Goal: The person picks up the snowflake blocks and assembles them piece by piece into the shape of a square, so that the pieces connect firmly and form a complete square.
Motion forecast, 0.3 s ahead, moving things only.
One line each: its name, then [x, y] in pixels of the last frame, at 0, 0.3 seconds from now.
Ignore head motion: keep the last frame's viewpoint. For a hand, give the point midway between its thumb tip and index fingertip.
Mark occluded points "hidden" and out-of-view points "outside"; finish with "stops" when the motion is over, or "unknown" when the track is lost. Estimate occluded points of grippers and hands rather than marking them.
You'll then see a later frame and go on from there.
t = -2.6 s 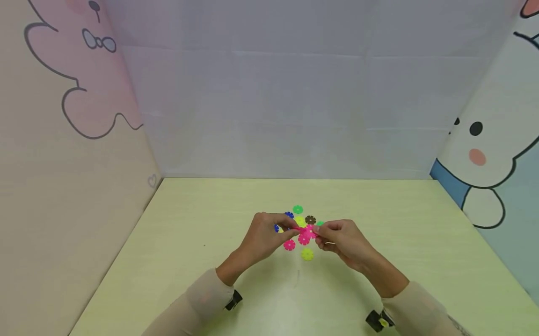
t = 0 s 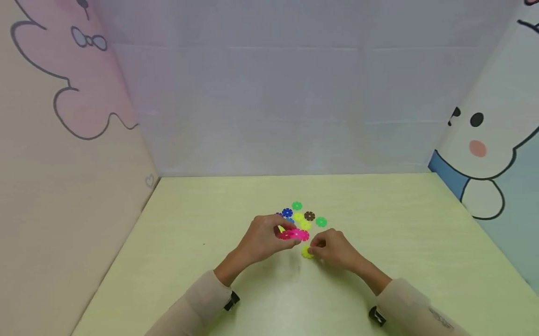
yellow snowflake block: [308, 252] [310, 233]
right hand: [308, 251] [311, 235]

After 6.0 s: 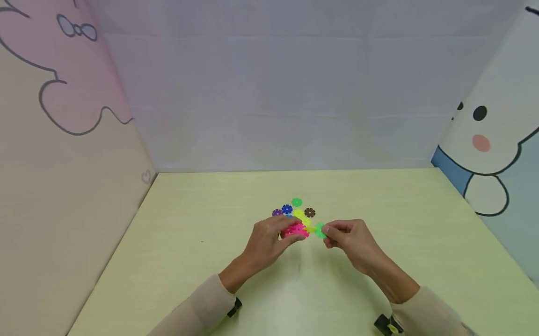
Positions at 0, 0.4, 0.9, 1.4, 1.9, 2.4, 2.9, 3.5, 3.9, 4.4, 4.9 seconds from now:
pink snowflake block: [289, 231] [290, 228] [290, 231] [289, 235] [291, 235] [286, 235] [284, 233] [277, 234] [275, 234] [279, 234] [279, 237]
pink snowflake block: [299, 228] [300, 227] [300, 232] [299, 235] [301, 236] [296, 232] [288, 236] [283, 237] [280, 236] [283, 235] [284, 238]
yellow snowflake block: [311, 229] [311, 227] [311, 231] [311, 235] [313, 236] [306, 230] [295, 232] [286, 232] [284, 231] [290, 231] [293, 234]
green snowflake block: [321, 230] [322, 228] [322, 231] [322, 235] [321, 236] [317, 230] [305, 230] [296, 231] [294, 230] [301, 229] [304, 235]
brown snowflake block: [310, 212] [310, 212] [310, 212] [310, 212] [310, 212] [310, 212] [310, 212] [308, 211] [318, 210] [317, 228] [317, 233]
left hand: [301, 231] [305, 231] [305, 236] [305, 240] [307, 242] [308, 234] [303, 234] [294, 234] [292, 234] [299, 233] [302, 240]
right hand: [321, 230] [322, 229] [322, 231] [321, 235] [321, 236] [320, 234] [311, 228] [309, 213] [319, 216] [317, 233] [314, 240]

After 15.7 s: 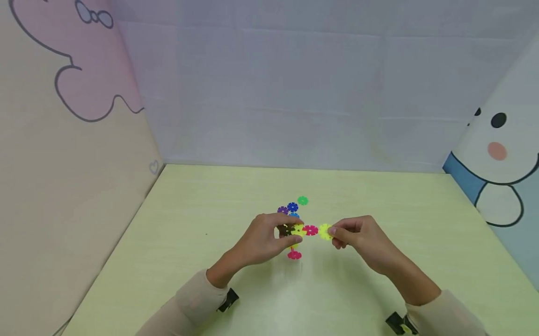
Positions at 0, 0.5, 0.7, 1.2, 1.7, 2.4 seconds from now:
yellow snowflake block: [325, 231] [327, 236] [329, 236] [329, 237] [327, 239] [319, 241]
left hand: [301, 234] [305, 238] [308, 238] [309, 240] [311, 242] [315, 243]
right hand: [328, 235] [329, 238] [330, 237] [329, 240] [327, 239] [319, 242]

